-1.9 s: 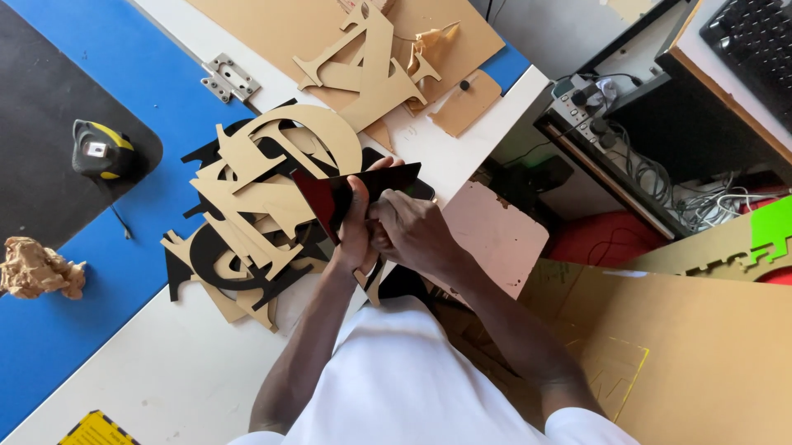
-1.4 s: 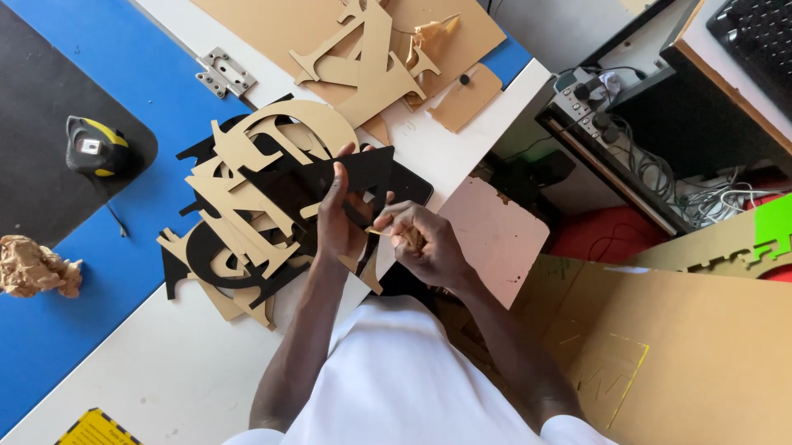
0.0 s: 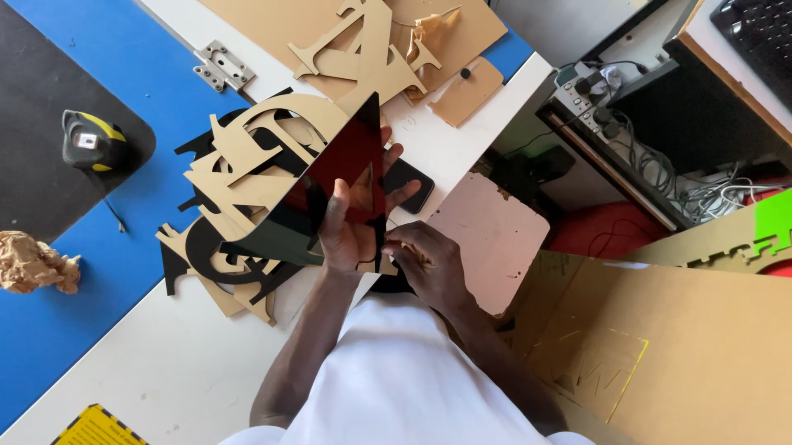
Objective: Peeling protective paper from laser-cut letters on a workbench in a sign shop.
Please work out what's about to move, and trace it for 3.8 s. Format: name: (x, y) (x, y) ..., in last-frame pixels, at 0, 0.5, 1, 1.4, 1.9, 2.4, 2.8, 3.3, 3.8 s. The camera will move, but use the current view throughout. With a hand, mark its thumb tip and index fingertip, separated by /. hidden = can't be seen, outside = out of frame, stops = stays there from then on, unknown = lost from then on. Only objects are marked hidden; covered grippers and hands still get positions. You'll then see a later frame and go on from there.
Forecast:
black acrylic letter A with tan paper backing: (332, 204) (335, 202) (335, 203) (340, 202) (340, 202) (339, 202) (337, 201) (326, 193) (304, 191)
left hand: (339, 183)/(364, 130) (347, 181)/(373, 131) (350, 182)/(374, 136) (368, 187)/(385, 148) (373, 170)/(380, 144) (374, 162)/(380, 145) (373, 166)/(366, 150) (361, 160)/(364, 140) (331, 154)/(361, 139)
right hand: (390, 246)/(387, 236) (391, 247)/(388, 242) (393, 249)/(389, 240) (404, 243)/(394, 237) (399, 246)/(391, 243) (396, 238)/(390, 238) (392, 239)/(385, 237) (387, 248)/(379, 239) (392, 255)/(389, 259)

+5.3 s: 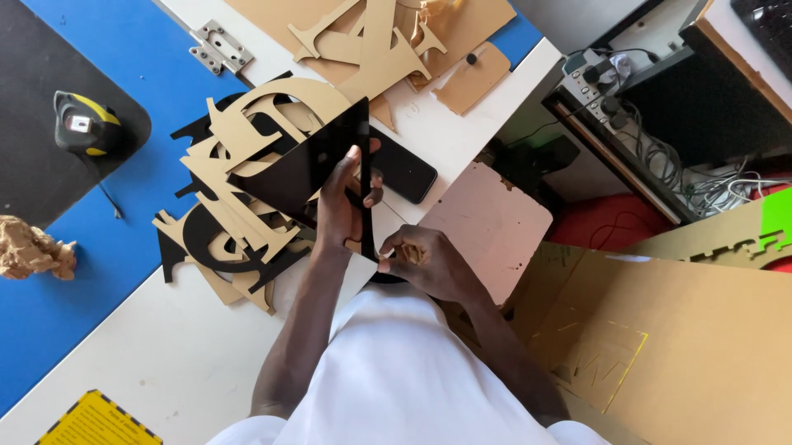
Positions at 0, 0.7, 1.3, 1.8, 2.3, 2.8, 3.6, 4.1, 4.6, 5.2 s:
black acrylic letter A with tan paper backing: (319, 176) (349, 177) (323, 171) (323, 173) (314, 172) (315, 171) (312, 170) (334, 174) (338, 177) (329, 177)
small wad of peeled brown paper: (408, 253) (393, 252) hidden hidden (402, 254) (414, 256) (426, 245) hidden hidden hidden
left hand: (356, 147)/(376, 137) (387, 154)/(386, 145) (358, 147)/(379, 150) (354, 148)/(378, 155) (343, 146)/(366, 145) (344, 147)/(364, 145) (341, 146)/(359, 146) (366, 157)/(384, 160) (376, 161)/(391, 171) (371, 154)/(384, 163)
right hand: (379, 264)/(382, 250) (388, 252)/(382, 249) (381, 255)/(378, 252) (384, 247)/(379, 242) (376, 265)/(377, 244) (383, 268)/(384, 252) (407, 241)/(407, 236) (376, 247)/(370, 242) stops

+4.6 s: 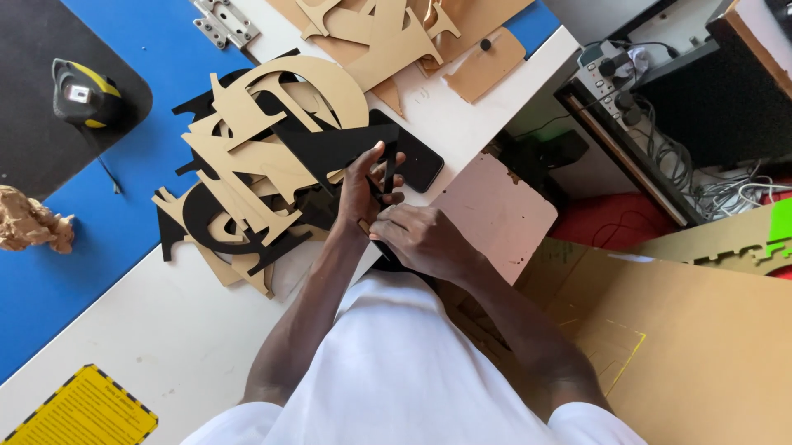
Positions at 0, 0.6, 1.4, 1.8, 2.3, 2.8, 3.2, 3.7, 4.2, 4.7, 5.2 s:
black acrylic letter A with tan paper backing: (344, 161) (334, 161) (339, 159) (332, 131) (282, 151) (279, 140) stops
black acrylic letter I: (390, 57) (390, 57) (390, 57) (390, 57) (390, 57) (390, 57) (390, 57) (406, 43) (383, 75) (411, 170) (439, 203)
small wad of peeled brown paper: hidden hidden (430, 212) (439, 190) (436, 200) (416, 173) (426, 170) (446, 188) (452, 173) (479, 172) (502, 207)
left hand: (384, 146)/(398, 157) (379, 139)/(391, 148) (379, 138)/(392, 141) (352, 144)/(291, 84) (312, 180)/(268, 113) (431, 203)/(422, 137) (424, 222)/(429, 131) (400, 75)/(393, 33) (359, 82)/(396, 40) (430, 192)/(446, 134) (456, 212)/(470, 161)
right hand: (374, 231)/(374, 228) (378, 232)/(373, 228) (425, 190)/(426, 182) (443, 176)/(452, 159) (440, 178)/(435, 170) (419, 167)/(410, 150) (411, 169)/(412, 146) (451, 168)/(443, 167) (446, 168)/(442, 153) (449, 146)/(457, 139) (472, 168)/(477, 165)

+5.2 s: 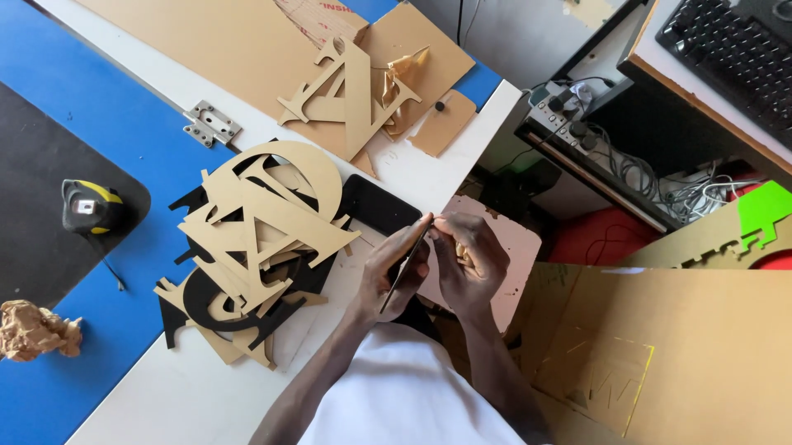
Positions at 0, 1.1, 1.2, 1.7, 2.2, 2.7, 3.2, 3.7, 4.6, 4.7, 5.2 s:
black acrylic letter I: (407, 262) (411, 265) (411, 264) (396, 245) (382, 240) (373, 232) (335, 222) (304, 219) (380, 215) (381, 216) (373, 216)
small wad of peeled brown paper: (464, 256) (461, 244) (460, 242) (446, 237) (434, 241) (425, 243) (436, 243) (505, 224) (415, 252) (417, 255) (400, 261)
tan backing paper strip with red print: hidden hidden hidden hidden (388, 237) (382, 253) (378, 254) (422, 253) hidden hidden hidden
left hand: (426, 265)/(430, 220) (423, 262)/(430, 216) (426, 260)/(432, 215) (417, 265)/(410, 201) (365, 250)/(400, 191) (358, 248)/(388, 181) (269, 198)/(347, 185) (203, 192)/(276, 175) (360, 240)/(395, 166) (364, 242)/(397, 168) (358, 241)/(383, 161)
right hand: (433, 226)/(435, 223) (440, 222)/(439, 225) (445, 226)/(442, 228) (410, 225)/(414, 222) (404, 232)/(409, 234) (402, 239)/(409, 241) (410, 243)/(418, 241) (491, 212)/(498, 211) (371, 240)/(376, 230) (372, 246)/(377, 232) (380, 250)/(375, 250)

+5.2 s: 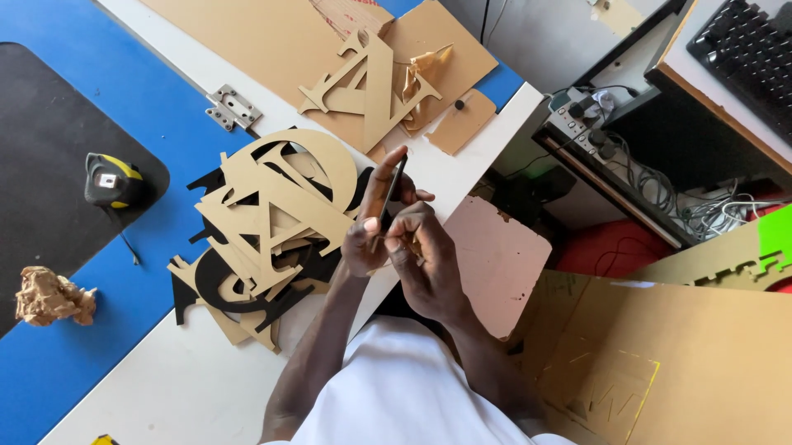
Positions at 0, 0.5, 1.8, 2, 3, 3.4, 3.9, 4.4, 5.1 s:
black acrylic letter I: (391, 204) (383, 200) (412, 235) (415, 228) (316, 190) (338, 255) (327, 263) (315, 233) (293, 185)
small wad of peeled brown paper: (415, 251) (409, 242) (448, 211) (440, 197) (428, 251) (427, 267) (425, 269) (411, 267) (437, 248)
left hand: (374, 229)/(403, 151) (365, 213)/(392, 145) (434, 222)/(437, 221) (445, 222)/(436, 212) (330, 207)/(364, 150) (361, 264)/(395, 180) (356, 268)/(379, 184) (343, 247)/(369, 173) (304, 204)/(349, 165)
right hand: (395, 239)/(390, 239) (373, 234)/(375, 228) (462, 196)/(468, 197) (454, 216)/(448, 211) (399, 244)/(399, 232) (403, 247)/(397, 240) (399, 255)/(397, 245) (396, 254)/(394, 253) (423, 240)/(408, 240)

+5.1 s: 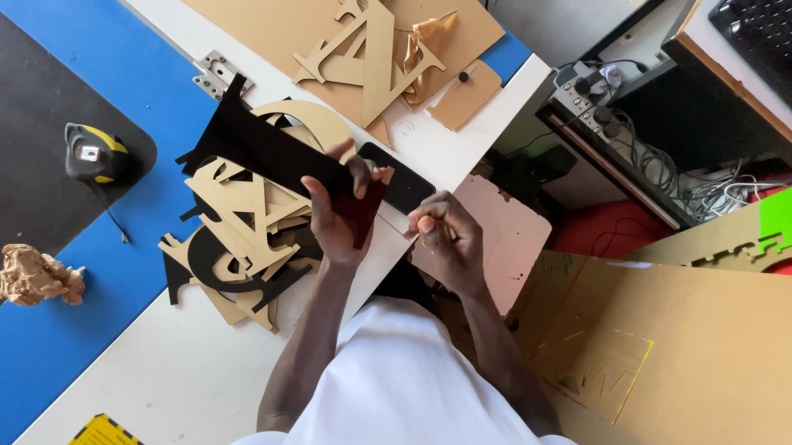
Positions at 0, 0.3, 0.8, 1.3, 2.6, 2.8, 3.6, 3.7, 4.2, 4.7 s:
black acrylic letter I: (287, 161) (284, 174) (305, 214) (321, 220) (331, 229) (300, 199) (301, 197) (305, 191) stops
small wad of peeled brown paper: (439, 229) (442, 211) (426, 205) (425, 201) (422, 205) (435, 202) (420, 222) (419, 224) (412, 232) (411, 226)
left hand: (300, 182)/(347, 140) (312, 190)/(364, 171) (338, 220)/(385, 199) (341, 235)/(393, 198) (353, 242)/(398, 210) (324, 198)/(366, 208) (354, 223)/(373, 220) (369, 235)/(383, 237) (378, 238)/(378, 226) (403, 229)/(414, 214)
right hand: (425, 220)/(410, 221) (415, 199)/(413, 203) (397, 187)/(393, 184) (395, 190)/(395, 192) (400, 198)/(404, 199) (414, 202)/(414, 200) (404, 232)/(398, 229) (402, 234)/(397, 235) (399, 232)/(396, 227) (413, 210)/(405, 212)

